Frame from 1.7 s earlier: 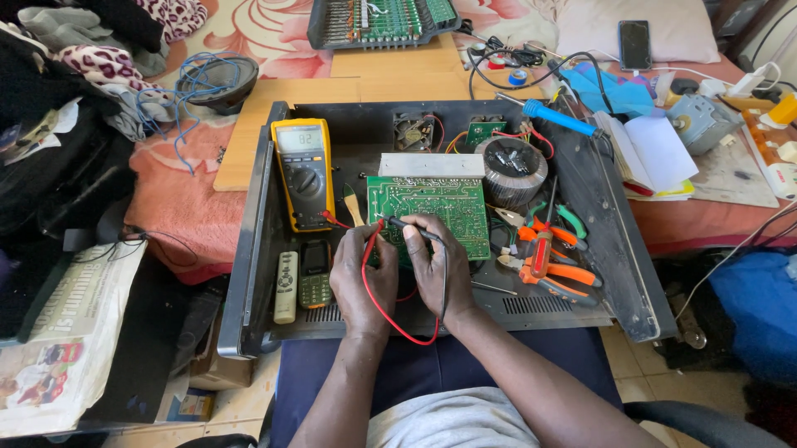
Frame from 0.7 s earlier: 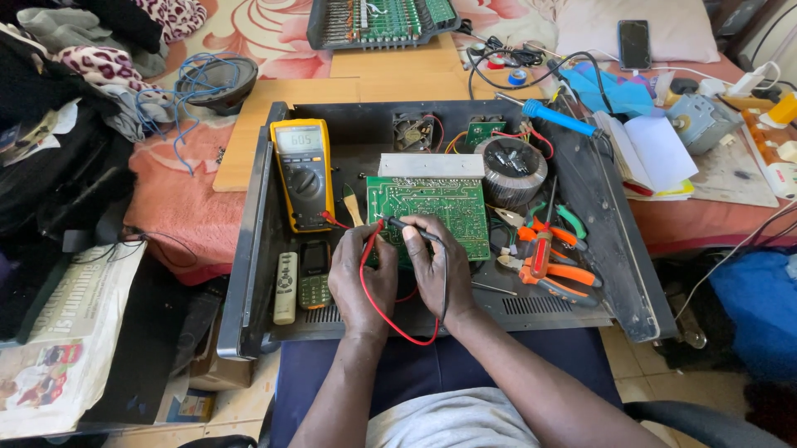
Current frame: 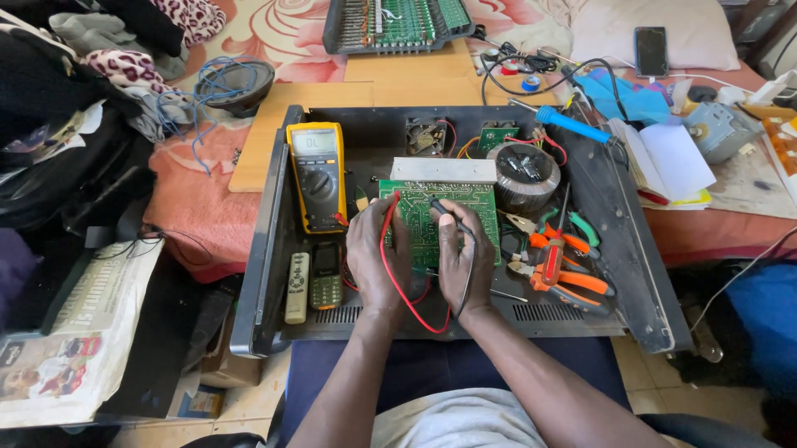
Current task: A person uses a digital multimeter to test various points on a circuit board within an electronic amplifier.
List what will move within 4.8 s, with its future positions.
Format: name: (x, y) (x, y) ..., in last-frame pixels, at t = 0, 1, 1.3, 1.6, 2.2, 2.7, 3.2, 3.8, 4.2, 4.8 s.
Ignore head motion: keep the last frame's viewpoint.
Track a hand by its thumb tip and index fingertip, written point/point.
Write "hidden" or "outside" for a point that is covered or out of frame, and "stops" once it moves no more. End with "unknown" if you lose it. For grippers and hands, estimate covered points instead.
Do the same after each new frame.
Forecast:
red multimeter probe: (394, 205) (407, 200) (407, 200) (406, 202) (407, 200) (408, 201) (410, 201) (408, 212) stops
left hand: (394, 214)/(395, 200) (409, 209)/(409, 196) (409, 209)/(408, 196) (409, 210)/(407, 197) (409, 211)/(408, 199) (409, 213)/(409, 198) (411, 212)/(409, 199) (413, 220)/(408, 208) stops
right hand: (447, 216)/(439, 202) (433, 214)/(432, 196) (431, 213)/(430, 195) (429, 215)/(427, 196) (428, 218)/(426, 199) (429, 219)/(426, 199) (429, 219)/(427, 198) (439, 218)/(438, 200) stops

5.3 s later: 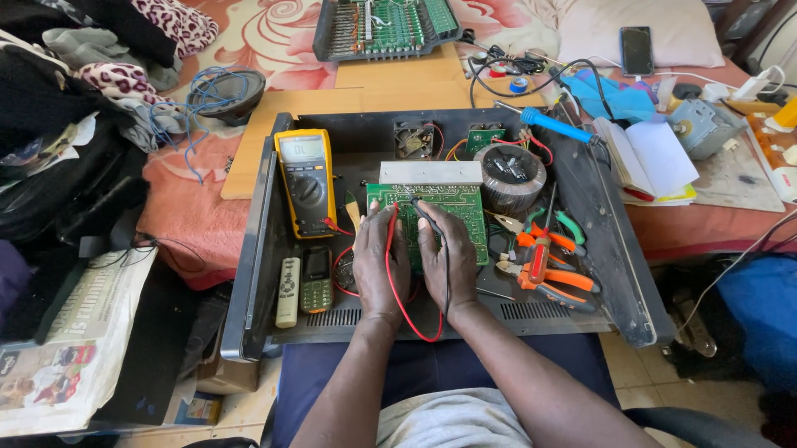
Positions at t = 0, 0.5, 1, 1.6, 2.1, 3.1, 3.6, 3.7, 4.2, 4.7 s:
black multimeter probe: (420, 209) (418, 208) (415, 207) (430, 210) (428, 214) (430, 214) (430, 214) (430, 213) (444, 215) (448, 215)
right hand: (423, 220)/(419, 201) (421, 221)/(415, 202) (417, 223)/(413, 201) (430, 220)/(432, 200) (432, 221)/(431, 208) (433, 220)/(434, 207) (436, 220)/(434, 206) (436, 221)/(435, 206) (450, 219)/(449, 211) (449, 215)/(450, 209)

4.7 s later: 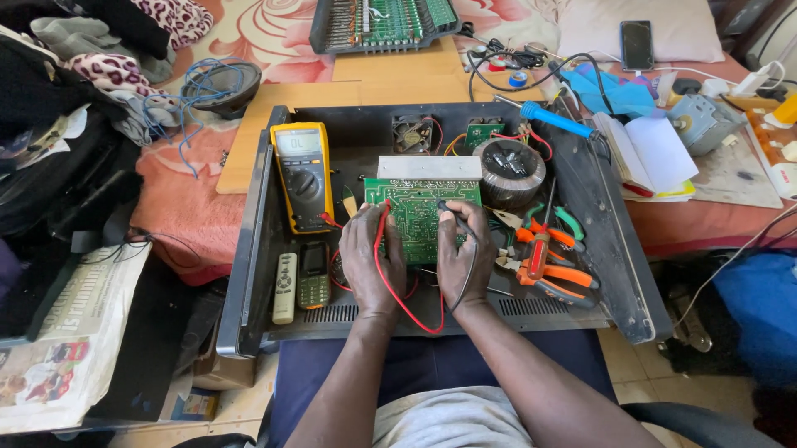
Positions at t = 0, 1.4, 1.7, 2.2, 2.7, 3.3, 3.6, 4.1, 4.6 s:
red multimeter probe: (385, 212) (399, 235) (401, 234) (399, 232) (399, 232) (398, 233) (398, 233) (394, 219) (397, 221)
black multimeter probe: (447, 210) (472, 224) (471, 224) (443, 230) (441, 226) (457, 224) (461, 224) (416, 248) (423, 240)
left hand: (388, 219)/(385, 208) (403, 240)/(403, 233) (404, 238)/(402, 233) (403, 235)/(401, 232) (403, 235)/(402, 231) (403, 234)/(401, 232) (402, 234)/(400, 231) (405, 238)/(410, 217) (406, 239)/(411, 226)
right hand: (448, 211)/(449, 204) (467, 223)/(464, 219) (467, 223)/(464, 219) (435, 228)/(434, 216) (436, 225)/(434, 210) (454, 223)/(451, 216) (461, 225)/(457, 221) (406, 246)/(410, 229) (436, 231)/(429, 218)

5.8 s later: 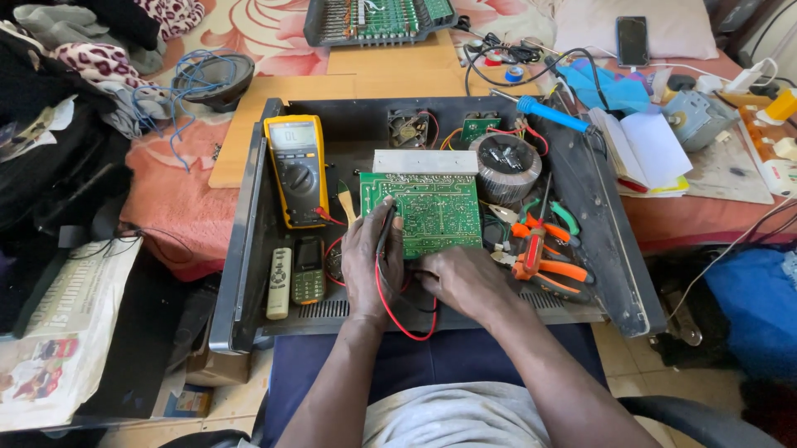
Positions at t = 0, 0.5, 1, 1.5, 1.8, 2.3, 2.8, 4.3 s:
red multimeter probe: (384, 224) (384, 224) (383, 226) hidden hidden hidden hidden (363, 194)
left hand: (401, 219)/(393, 200) (398, 218)/(391, 200) (399, 217)/(392, 200) (397, 219)/(389, 199) (398, 219)/(390, 197) (398, 219)/(391, 198) (397, 218)/(389, 197) (385, 212)/(377, 185)
right hand: (419, 275)/(422, 278) (420, 276)/(422, 277) (426, 275)/(428, 281) (419, 271)/(430, 287) (420, 270)/(428, 285) (415, 272)/(431, 290) (425, 276)/(424, 273) (422, 189)/(417, 184)

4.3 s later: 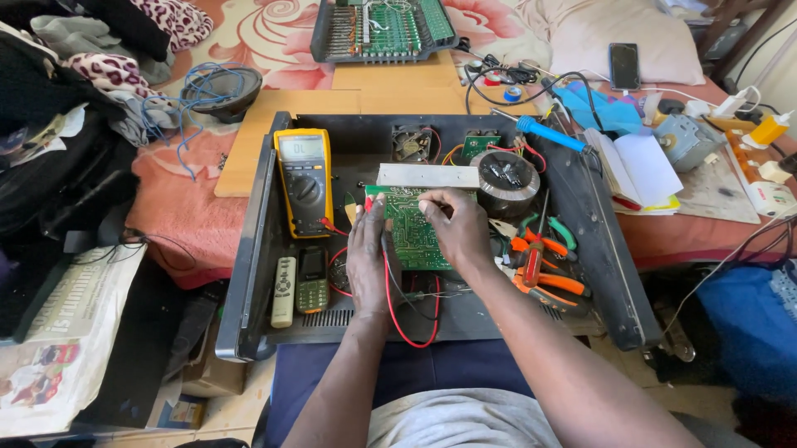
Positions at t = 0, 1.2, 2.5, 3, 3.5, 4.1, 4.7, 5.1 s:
black multimeter probe: (384, 240) (378, 238) (379, 233) (379, 231) (399, 237) (400, 235) (382, 236) (382, 235)
left hand: (391, 224)/(384, 197) (381, 230)/(381, 203) (382, 230)/(379, 203) (381, 232)/(378, 202) (396, 235)/(382, 203) (404, 236)/(395, 207) (387, 227)/(389, 207) (389, 226)/(389, 207)
right hand: (425, 203)/(420, 197) (432, 223)/(434, 220) stops

